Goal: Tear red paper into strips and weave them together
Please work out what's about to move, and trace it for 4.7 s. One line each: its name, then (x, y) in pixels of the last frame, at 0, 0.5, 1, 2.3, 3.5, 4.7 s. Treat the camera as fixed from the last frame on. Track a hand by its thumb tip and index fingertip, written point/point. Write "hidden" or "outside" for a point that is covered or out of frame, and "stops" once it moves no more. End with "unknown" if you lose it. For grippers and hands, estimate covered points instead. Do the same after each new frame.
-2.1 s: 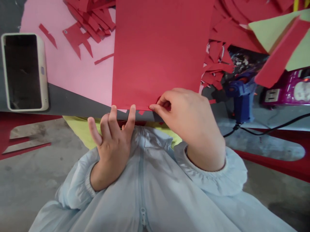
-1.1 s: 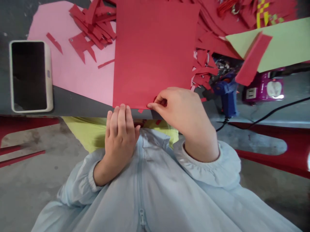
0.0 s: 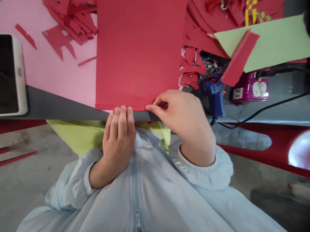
left hand: (135, 126)/(133, 108) (131, 125)/(138, 109) (134, 126)/(145, 111) (137, 127)/(137, 109) (135, 128)/(139, 107) (141, 126)/(153, 108)
right hand: (148, 105)/(153, 111) (148, 105)/(153, 111) (154, 106)/(159, 112) (153, 106)/(157, 110) (161, 106)/(163, 112) (165, 105)/(167, 110)

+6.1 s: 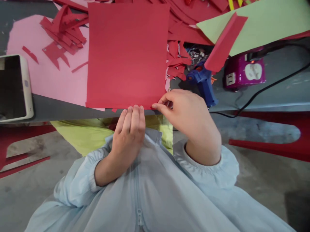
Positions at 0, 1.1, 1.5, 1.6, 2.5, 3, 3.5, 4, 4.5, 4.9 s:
large red paper sheet: (127, 57) (129, 51) (130, 50) (130, 50) (134, 51) (131, 51) (131, 52) (130, 52) (131, 51) (133, 51)
left hand: (140, 124)/(143, 110) (139, 122)/(147, 108) (139, 123)/(155, 108) (140, 123)/(157, 107) (143, 124)/(156, 105) (142, 125)/(148, 104) (139, 124)/(148, 103) (138, 122)/(154, 107) (141, 123)/(157, 108) (141, 124)/(161, 108)
right hand: (155, 104)/(159, 110) (158, 103)/(163, 109) (163, 102)/(166, 108) (171, 104)/(169, 109) (165, 109)/(163, 108) (162, 103)/(162, 110) (161, 104)/(162, 110) (161, 103)/(163, 109) (161, 102)/(168, 110) (165, 116)/(164, 112)

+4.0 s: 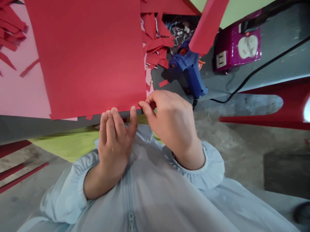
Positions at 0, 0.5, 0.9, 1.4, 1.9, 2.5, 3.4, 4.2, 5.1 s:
large red paper sheet: (91, 43) (90, 41) (93, 41) (96, 38) (98, 36) (86, 45) (85, 51) (86, 54) (83, 57)
left hand: (122, 127)/(135, 109) (125, 126)/(138, 109) (125, 127)/(144, 109) (126, 126)/(149, 106) (125, 128)/(127, 103) (123, 127)/(138, 109) (101, 134)/(105, 115) (66, 146)/(61, 120) (64, 142)/(62, 121)
right hand: (143, 102)/(146, 108) (143, 100)/(152, 108) (149, 117)/(147, 112) (151, 124)/(147, 114) (152, 124)/(145, 115) (151, 122)/(145, 104) (143, 127)/(144, 107) (145, 127)/(147, 107) (84, 136)/(68, 120)

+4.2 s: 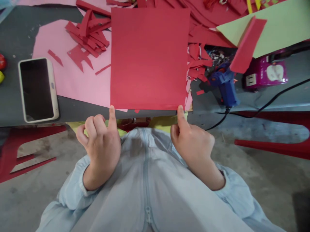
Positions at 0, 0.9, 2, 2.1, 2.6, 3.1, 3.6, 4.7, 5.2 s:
left hand: (110, 130)/(113, 107) (113, 124)/(113, 108) (114, 125)/(109, 106) (113, 126)/(110, 106) (115, 127)/(111, 104) (115, 127)/(111, 105) (113, 127)/(111, 107) (114, 129)/(110, 111) (117, 125)/(108, 109)
right hand: (178, 125)/(181, 108) (128, 123)/(115, 108) (174, 126)/(165, 107) (176, 125)/(169, 107) (183, 125)/(180, 109) (185, 125)/(185, 106) (148, 124)/(137, 106) (129, 123)/(118, 108) (150, 127)/(136, 107)

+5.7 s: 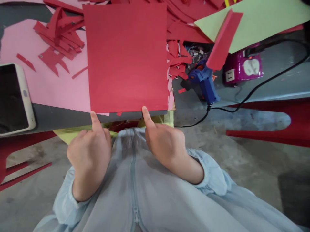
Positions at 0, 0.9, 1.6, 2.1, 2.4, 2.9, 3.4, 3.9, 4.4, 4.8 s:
large red paper sheet: (127, 59) (130, 59) (132, 78) hidden hidden hidden (130, 148) (127, 117) (127, 129) (136, 148)
left hand: (102, 129)/(91, 114) (98, 124)/(90, 112) (89, 122)/(89, 119) unknown
right hand: (155, 129)/(145, 109) (169, 127)/(164, 107) (172, 117)/(167, 99) unknown

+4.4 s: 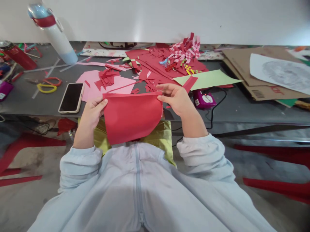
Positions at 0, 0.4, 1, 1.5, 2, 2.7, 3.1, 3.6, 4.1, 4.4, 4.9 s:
large red paper sheet: (133, 117) (137, 125) (135, 129) (134, 131) (133, 136) (134, 129) (140, 130) (136, 134) (140, 131) (140, 128) (142, 129)
left hand: (110, 101)/(109, 103) (116, 109)/(116, 114) (119, 115)/(121, 116) (120, 115)/(121, 122) (126, 122)/(127, 118) (125, 127)/(130, 121) (123, 131)/(131, 125) (130, 132)/(135, 125) (122, 128)/(126, 124) (123, 127)/(126, 122) (129, 133)/(135, 128)
right hand: (157, 99)/(156, 89) (151, 101)/(147, 92) (135, 109)/(130, 111) (137, 112)/(128, 115) (132, 119)/(131, 125) (141, 127)/(138, 119) (141, 135)/(139, 124) (139, 128)/(141, 129) (155, 132)/(153, 129) (139, 146)/(137, 144) (146, 127)/(146, 131)

